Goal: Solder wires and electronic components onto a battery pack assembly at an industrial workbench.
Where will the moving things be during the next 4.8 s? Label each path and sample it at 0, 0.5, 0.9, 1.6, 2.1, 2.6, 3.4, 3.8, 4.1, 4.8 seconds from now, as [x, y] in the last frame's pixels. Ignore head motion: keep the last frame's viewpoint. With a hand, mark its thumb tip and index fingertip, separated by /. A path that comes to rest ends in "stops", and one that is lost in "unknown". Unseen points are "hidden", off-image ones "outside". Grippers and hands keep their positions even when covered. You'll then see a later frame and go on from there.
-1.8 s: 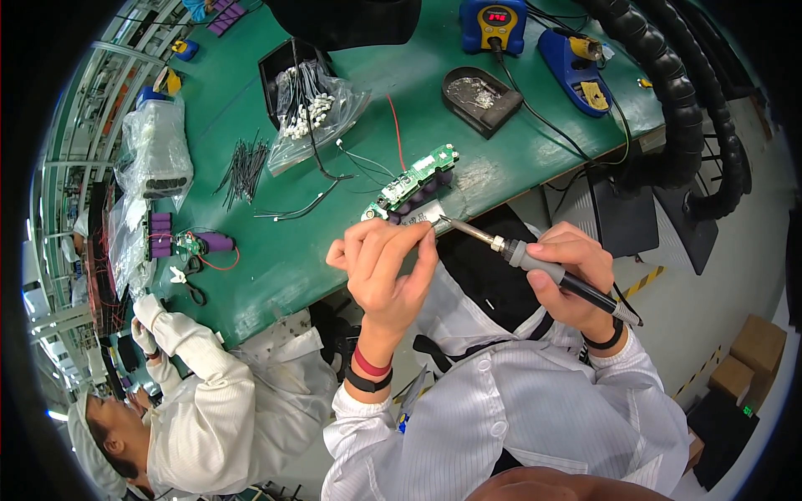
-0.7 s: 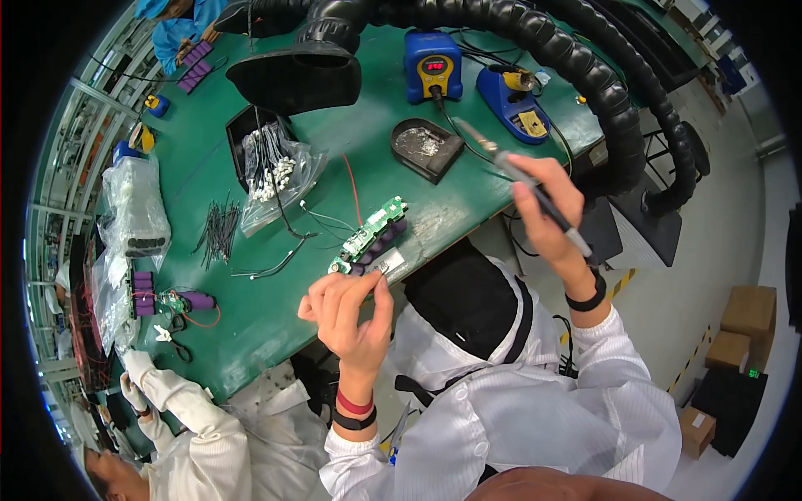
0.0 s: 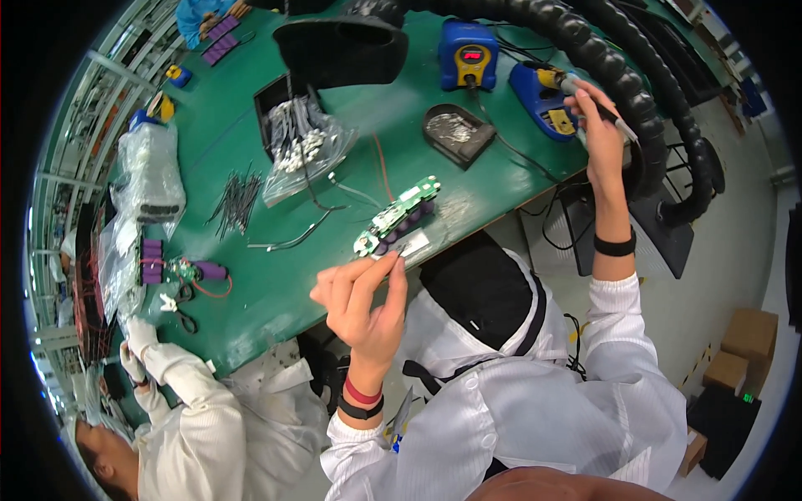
solder wire in long black sleeve: [307, 179] [307, 179] [307, 179] [307, 179] [307, 179] [307, 179] [309, 175] [259, 194] [259, 213] [254, 206]
left hand: [398, 262]/[392, 255] [394, 260]/[386, 259] [393, 262]/[385, 258] [387, 266]/[383, 256] [377, 265]/[373, 257] [374, 265]/[371, 259] [330, 206]/[332, 189] [271, 229]/[286, 197] [276, 255]/[290, 214] [321, 270]/[302, 257]
right hand: [581, 93]/[574, 85] [433, 257]/[430, 234] [406, 262]/[408, 252] [398, 247]/[400, 245] [394, 244]/[396, 241] [392, 240]/[397, 236] [454, 220]/[457, 222] [373, 242]/[374, 231] [319, 265]/[327, 245] [466, 333]/[473, 328]

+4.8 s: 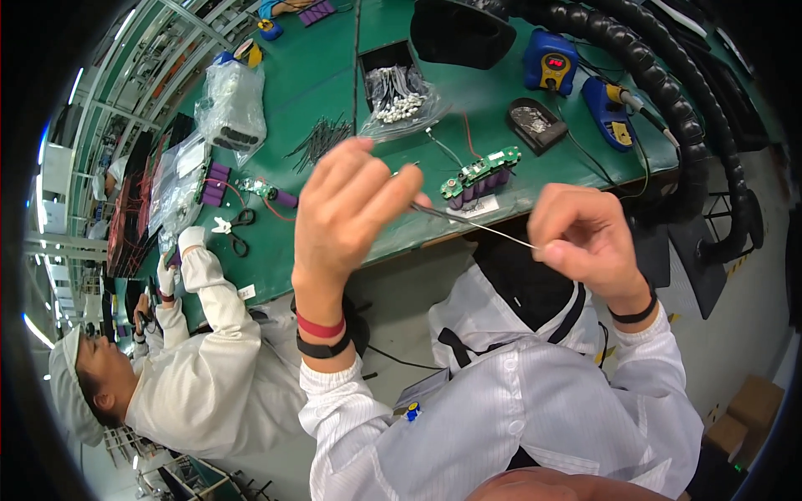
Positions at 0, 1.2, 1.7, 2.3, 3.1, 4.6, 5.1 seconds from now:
soldering iron with grey and black handle: [640, 108] [640, 108] [645, 109] [653, 176] [550, 202] [550, 190] [546, 188]
solder wire in long black sleeve: [355, 138] [358, 154] stops
left hand: [418, 191]/[411, 171] [456, 239]/[462, 223] [447, 196]/[454, 184] [452, 200]/[455, 188] stops
right hand: [540, 258]/[545, 257] [547, 208]/[540, 191] [641, 114]/[645, 101] [653, 196]/[674, 176] [538, 224]/[541, 197] [544, 219]/[536, 188] [542, 221]/[535, 191]

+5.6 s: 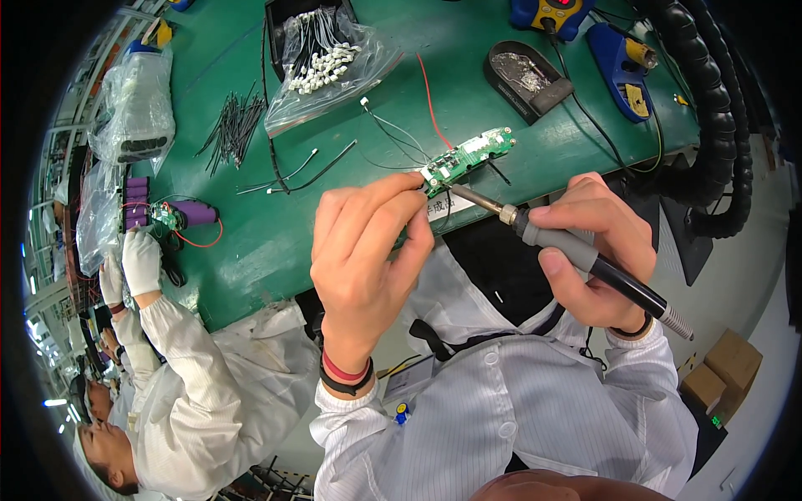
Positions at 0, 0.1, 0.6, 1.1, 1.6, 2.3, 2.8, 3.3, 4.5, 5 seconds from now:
soldering iron with grey and black handle: [571, 248] [571, 248] [571, 249] [634, 221] [620, 143] [671, 79] stops
purple battery pack with green circuit board and wires: [465, 159] [465, 160] [464, 160] [463, 160] [450, 171] [450, 171] [450, 171] [454, 179] [408, 168] [409, 167]
left hand: [415, 210]/[417, 198] [416, 211]/[418, 198] [410, 209]/[412, 199] [404, 206]/[407, 195] [284, 167]/[278, 156] [309, 166]/[322, 126] [279, 172]/[285, 144] [285, 200]/[289, 151] [458, 203]/[398, 172] [457, 201]/[394, 167]
right hand: [543, 252]/[540, 214] [543, 252]/[538, 214] [542, 254]/[539, 213] [612, 219]/[622, 177] [605, 132]/[609, 112] [657, 78]/[646, 64] [519, 159]/[525, 95] [487, 187]/[498, 157] [464, 148]/[454, 124] [499, 137]/[473, 126]

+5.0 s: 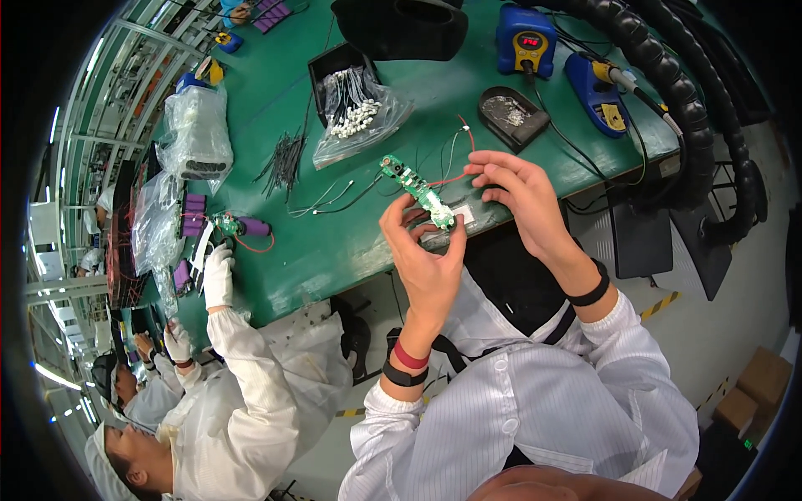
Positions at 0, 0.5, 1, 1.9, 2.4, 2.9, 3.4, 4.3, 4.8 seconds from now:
purple battery pack with green circuit board and wires: [419, 192] [409, 194] [400, 191] [403, 187] [403, 187] [408, 194] [414, 195] [412, 193] [409, 191]
left hand: [460, 219]/[409, 193] [423, 226]/[372, 191] [387, 217]/[359, 162] [418, 217]/[409, 224] [415, 218]/[412, 213] [387, 202]/[390, 186] stops
right hand: [489, 166]/[470, 160] [462, 165]/[455, 149] [442, 203]/[438, 192] [428, 216]/[427, 206] [427, 208]/[425, 199] [418, 176]/[420, 163] [422, 168]/[423, 161] [422, 165]/[424, 161] [421, 160]/[417, 155]

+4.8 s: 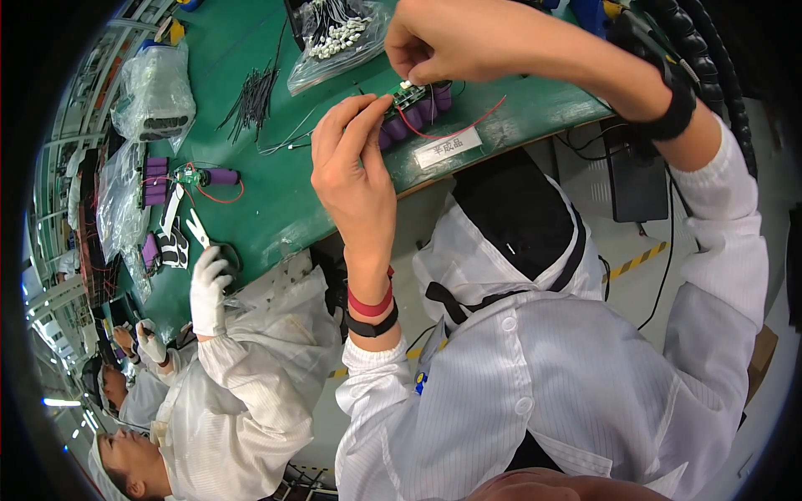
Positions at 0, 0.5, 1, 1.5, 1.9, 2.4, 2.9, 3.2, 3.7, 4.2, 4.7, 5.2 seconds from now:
purple battery pack with green circuit board and wires: [411, 105] [413, 105] [401, 106] [401, 105] [400, 104] [402, 105] [401, 107] [402, 107] [395, 110] [398, 109] [396, 111] [396, 116]
left hand: [375, 122]/[383, 101] [366, 117]/[379, 100] [382, 107]/[345, 80] [382, 109]/[339, 80] [381, 109]/[339, 80] [387, 109]/[339, 80] [387, 108]/[336, 79] [389, 115]/[342, 90] [411, 139]/[350, 114] [394, 151]/[334, 127] [376, 163]/[335, 137] [351, 158]/[339, 135]
right hand: [427, 70]/[420, 66] [431, 91]/[412, 77] [412, 93]/[407, 85] [414, 90]/[409, 80] [422, 86]/[416, 76] [436, 87]/[432, 75] [431, 95]/[429, 75] [431, 81]/[429, 68] [474, 137]/[454, 140] [527, 124]/[510, 95] [438, 149]/[423, 89] [411, 155]/[435, 170]

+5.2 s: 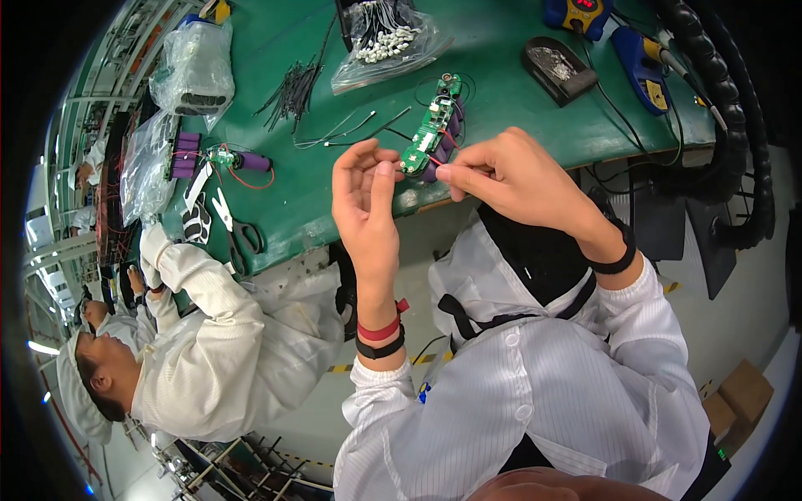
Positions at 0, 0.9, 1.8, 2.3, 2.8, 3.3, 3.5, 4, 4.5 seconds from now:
purple battery pack with green circuit board and wires: [434, 129] [436, 124] [435, 125] [434, 125] [433, 126] [437, 126] [434, 130] [434, 130] [453, 134]
left hand: [384, 164]/[375, 139] [389, 160]/[388, 141] [402, 151]/[411, 144] [365, 141]/[381, 135] [327, 141]/[325, 131] [329, 146]/[319, 139] [318, 140]/[310, 134] [273, 145]/[268, 139] [350, 142]/[335, 134]
right hand: [443, 169]/[464, 186] [447, 158]/[446, 177] [440, 160]/[443, 173] [469, 106]/[470, 87] [458, 112]/[456, 93] [467, 111]/[472, 100] [475, 101]/[481, 82] [447, 81]/[443, 50] [463, 63]/[461, 111]

